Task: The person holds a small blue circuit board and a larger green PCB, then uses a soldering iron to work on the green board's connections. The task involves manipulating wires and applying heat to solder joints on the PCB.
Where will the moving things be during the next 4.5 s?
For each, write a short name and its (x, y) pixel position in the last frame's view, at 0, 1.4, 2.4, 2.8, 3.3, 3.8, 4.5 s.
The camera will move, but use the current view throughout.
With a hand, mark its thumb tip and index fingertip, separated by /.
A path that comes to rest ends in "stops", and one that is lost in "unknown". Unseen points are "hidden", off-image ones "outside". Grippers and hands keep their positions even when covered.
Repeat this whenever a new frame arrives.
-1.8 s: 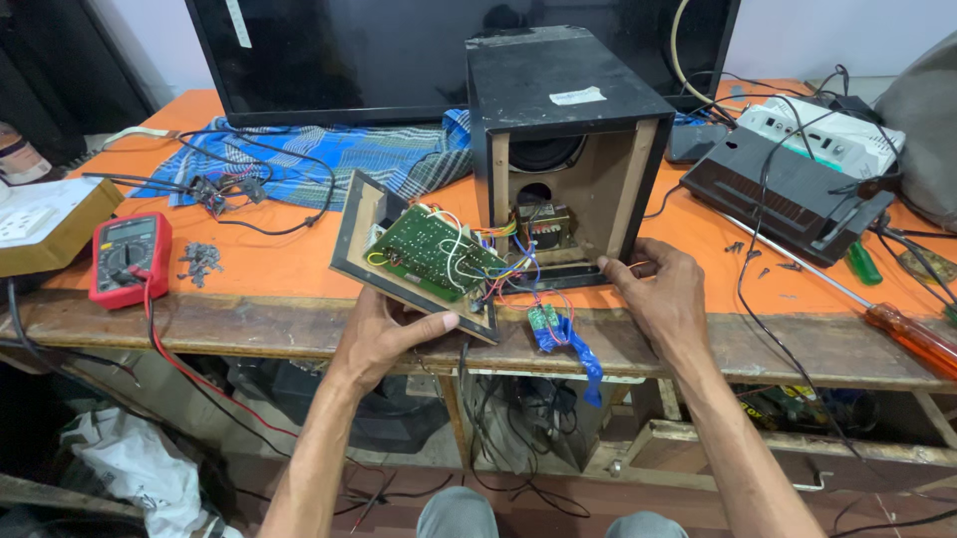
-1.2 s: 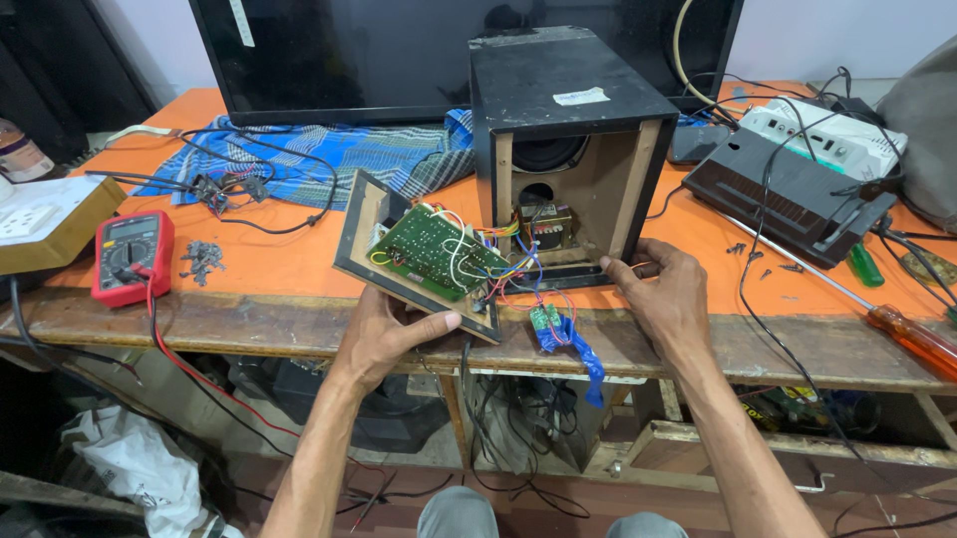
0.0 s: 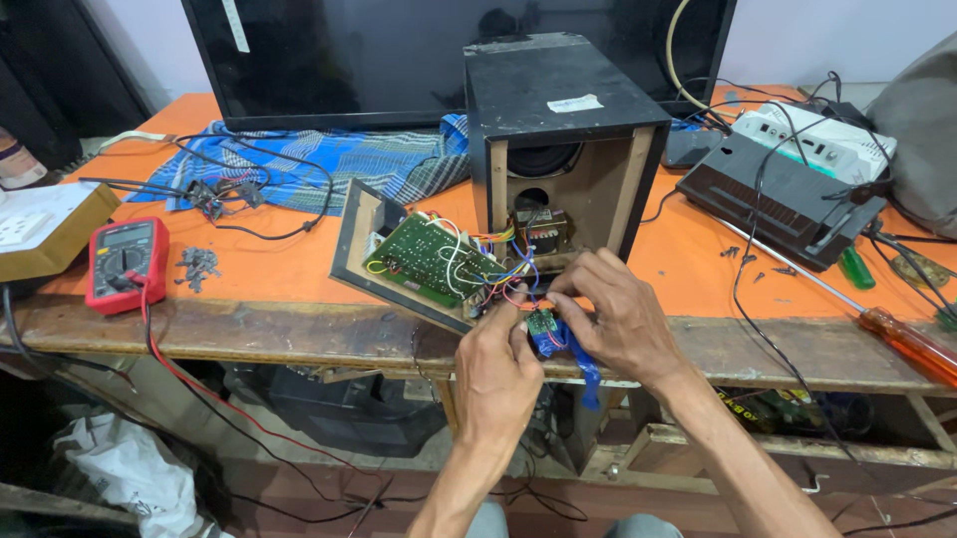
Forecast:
left hand: (516, 327)/(521, 285) (531, 325)/(536, 303) (511, 340)/(532, 319) (506, 336)/(523, 311) (517, 327)/(517, 305) (551, 358)/(522, 301) (557, 362)/(521, 290)
right hand: (552, 300)/(565, 295) (558, 313)/(562, 304) (561, 295)/(565, 286) (564, 293)/(565, 287) (561, 294)/(567, 287) (552, 324)/(561, 284) (568, 325)/(553, 267)

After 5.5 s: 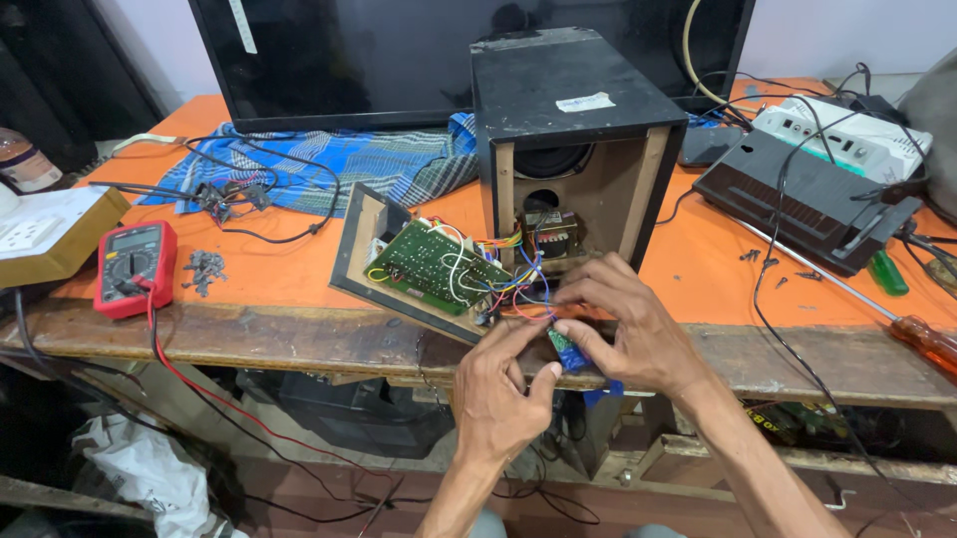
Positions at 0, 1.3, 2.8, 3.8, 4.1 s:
small circuit board with blue tape: (567, 348) (590, 335) (574, 347) (598, 332) (597, 331)
left hand: (554, 371)/(546, 319) (586, 373)/(561, 315) (571, 360)/(552, 315) (575, 365)/(535, 301) (571, 364)/(536, 300)
right hand: (558, 327)/(561, 304) (600, 290)/(592, 282) (587, 334)/(571, 303) (586, 311)/(577, 280) (586, 312)/(575, 277)

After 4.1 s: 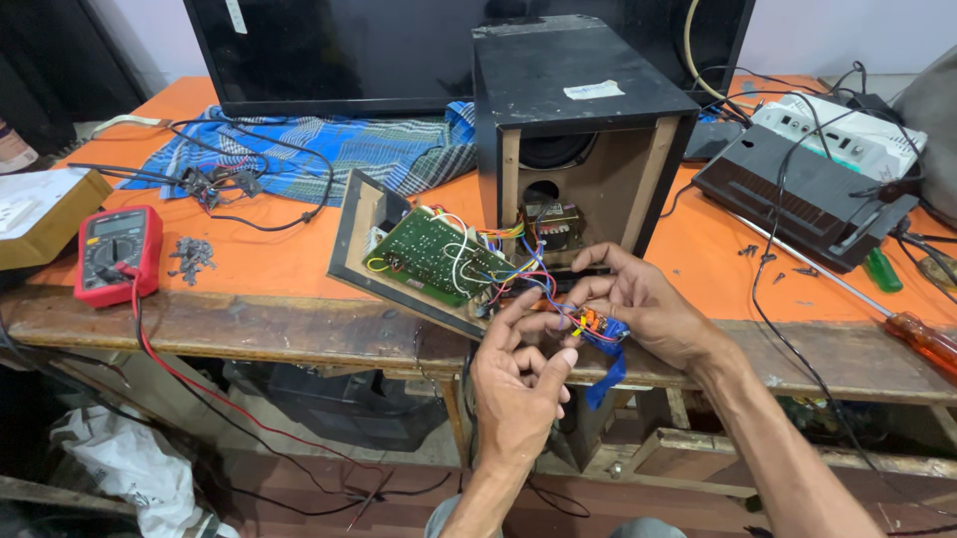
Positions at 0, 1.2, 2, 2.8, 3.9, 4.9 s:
small circuit board with blue tape: (598, 326) (590, 334) (579, 341) (584, 338) stops
left hand: (572, 358)/(537, 294) (552, 342)/(536, 303) (556, 316)/(553, 301) (548, 326)/(569, 304) (554, 326)/(563, 303) (551, 323)/(558, 302)
right hand: (587, 306)/(577, 271) (586, 314)/(587, 277) (585, 329)/(571, 292) (586, 321)/(574, 287) (586, 316)/(574, 280) (588, 335)/(579, 251)

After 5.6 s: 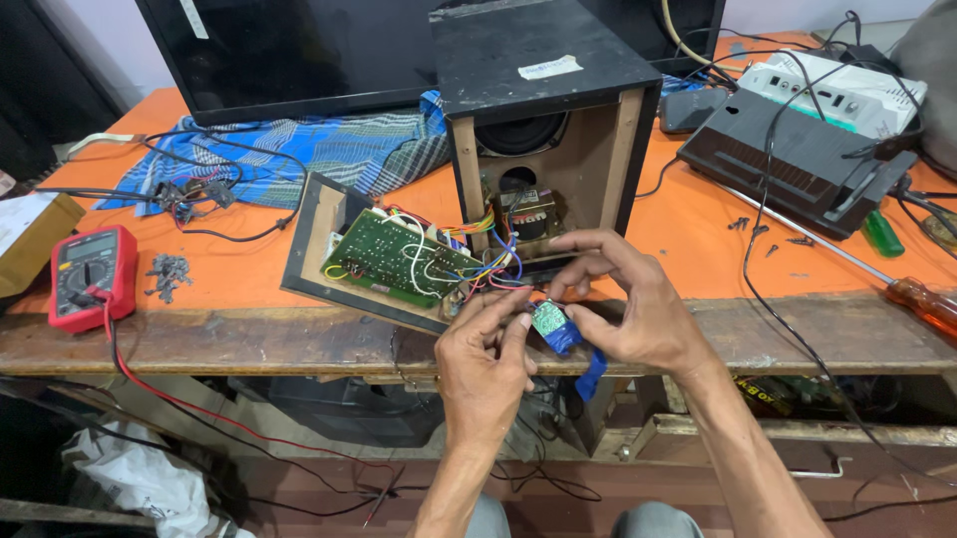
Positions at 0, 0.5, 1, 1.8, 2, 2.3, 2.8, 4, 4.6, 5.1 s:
small circuit board with blue tape: (555, 326) (553, 323) (554, 321) (551, 305) (550, 304) (548, 304) (545, 305) (555, 308) stops
left hand: (527, 319)/(531, 291) (526, 319)/(529, 289) (544, 335)/(524, 290) (536, 317)/(525, 275) (534, 315)/(524, 276) (532, 313)/(525, 276) (535, 317)/(523, 278) (540, 324)/(525, 280) (531, 320)/(522, 288) (528, 320)/(521, 288)
right hand: (572, 316)/(557, 244) (570, 303)/(568, 240) (570, 305)/(570, 241) (573, 298)/(581, 233) (575, 300)/(562, 261) (569, 310)/(556, 264) (564, 318)/(546, 260) (574, 288)/(570, 241) (574, 287)/(571, 240) (576, 288)/(578, 238)

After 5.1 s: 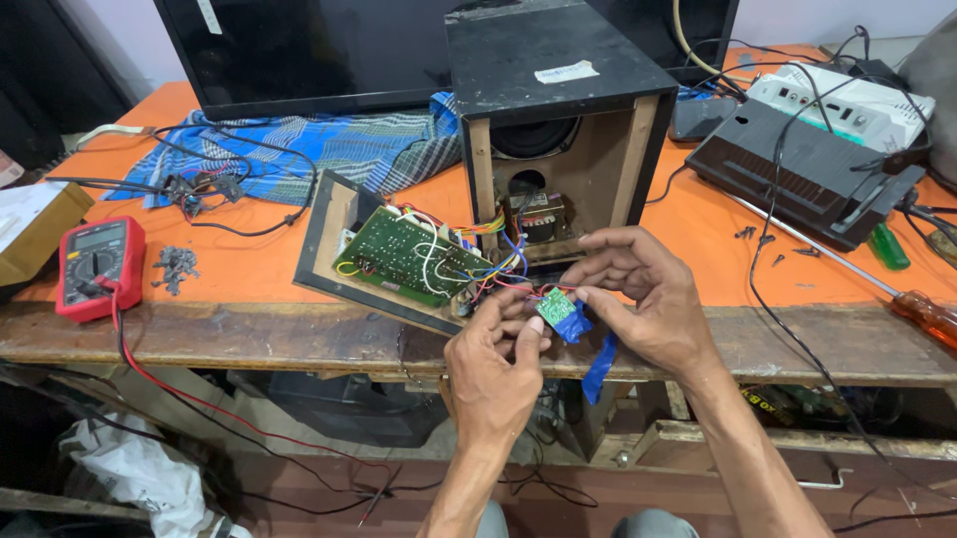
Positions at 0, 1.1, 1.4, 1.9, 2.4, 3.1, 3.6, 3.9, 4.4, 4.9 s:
left hand: (535, 321)/(528, 289) (545, 324)/(528, 290) (560, 331)/(530, 285) (569, 328)/(526, 281) (543, 328)/(529, 279) (532, 328)/(523, 282) (523, 320)/(515, 279) (535, 328)/(524, 281) (554, 339)/(530, 283) (555, 340)/(530, 285)

